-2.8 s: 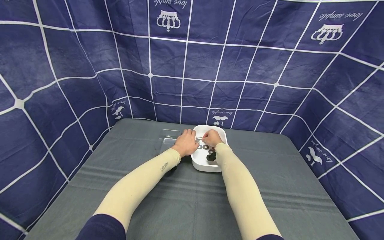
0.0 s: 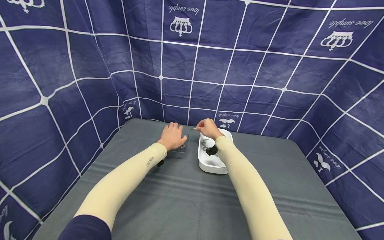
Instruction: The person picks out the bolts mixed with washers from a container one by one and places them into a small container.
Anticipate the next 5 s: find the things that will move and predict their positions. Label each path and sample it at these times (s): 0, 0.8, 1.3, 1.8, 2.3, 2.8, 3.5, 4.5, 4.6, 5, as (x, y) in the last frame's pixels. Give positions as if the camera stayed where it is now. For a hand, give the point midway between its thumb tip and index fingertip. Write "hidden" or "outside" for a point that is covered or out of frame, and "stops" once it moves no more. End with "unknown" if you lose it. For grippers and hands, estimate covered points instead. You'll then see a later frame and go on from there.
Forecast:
small silver bolt: (193, 129) (184, 131) (179, 132) (178, 133) (177, 134) (175, 136) (177, 140) hidden hidden hidden
left hand: (181, 132) (171, 133) (168, 136) (168, 138) (168, 138) (168, 138) (168, 139) (172, 137) (173, 137) (178, 136)
right hand: (194, 129) (185, 131) (180, 132) (178, 133) (177, 134) (175, 136) (176, 139) (183, 137) (184, 136) (189, 136)

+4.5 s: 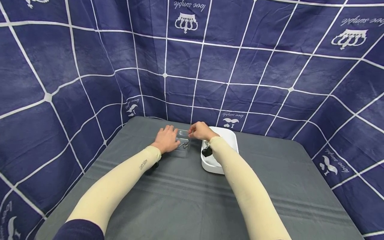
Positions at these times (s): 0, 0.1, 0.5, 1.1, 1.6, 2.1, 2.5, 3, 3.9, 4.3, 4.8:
left hand: (175, 136) (176, 136) (181, 135) (188, 136) (193, 136) (199, 136) (204, 137) stops
right hand: (187, 136) (188, 135) (192, 135) (199, 134) (206, 135) (211, 136) (214, 136) (214, 137) (212, 140) stops

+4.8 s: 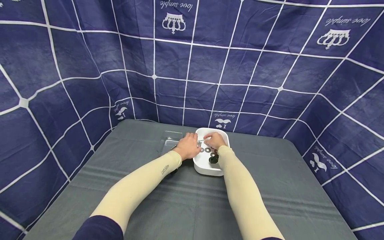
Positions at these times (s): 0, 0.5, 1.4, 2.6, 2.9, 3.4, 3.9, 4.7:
small silver bolt: (202, 140) (202, 141) (203, 141) (207, 135) (205, 132) (200, 128) (192, 127) (181, 131)
left hand: (195, 142) (195, 142) (195, 142) (195, 139) (191, 137) (184, 134) (176, 134) (164, 136)
right hand: (202, 141) (202, 143) (205, 144) (208, 135) (208, 132) (203, 128) (195, 127) (182, 130)

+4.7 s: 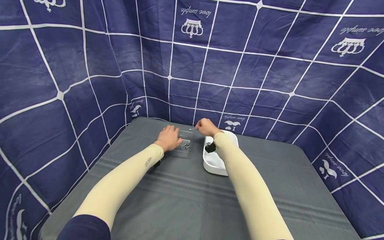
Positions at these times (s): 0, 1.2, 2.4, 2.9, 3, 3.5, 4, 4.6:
small silver bolt: (193, 129) (182, 136) hidden hidden hidden hidden hidden hidden
left hand: (176, 134) (172, 137) (172, 138) (177, 136) (178, 137) (185, 136) (194, 134) (201, 136)
right hand: (194, 129) (186, 134) (186, 134) (194, 133) (195, 134) (202, 134) (208, 134) (214, 136)

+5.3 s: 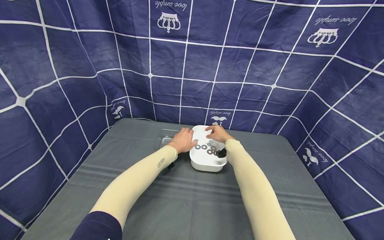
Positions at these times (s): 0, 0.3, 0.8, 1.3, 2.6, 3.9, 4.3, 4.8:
right hand: (204, 134) (203, 135) (200, 137) (198, 141) (197, 144) (202, 144) (203, 142) (203, 138)

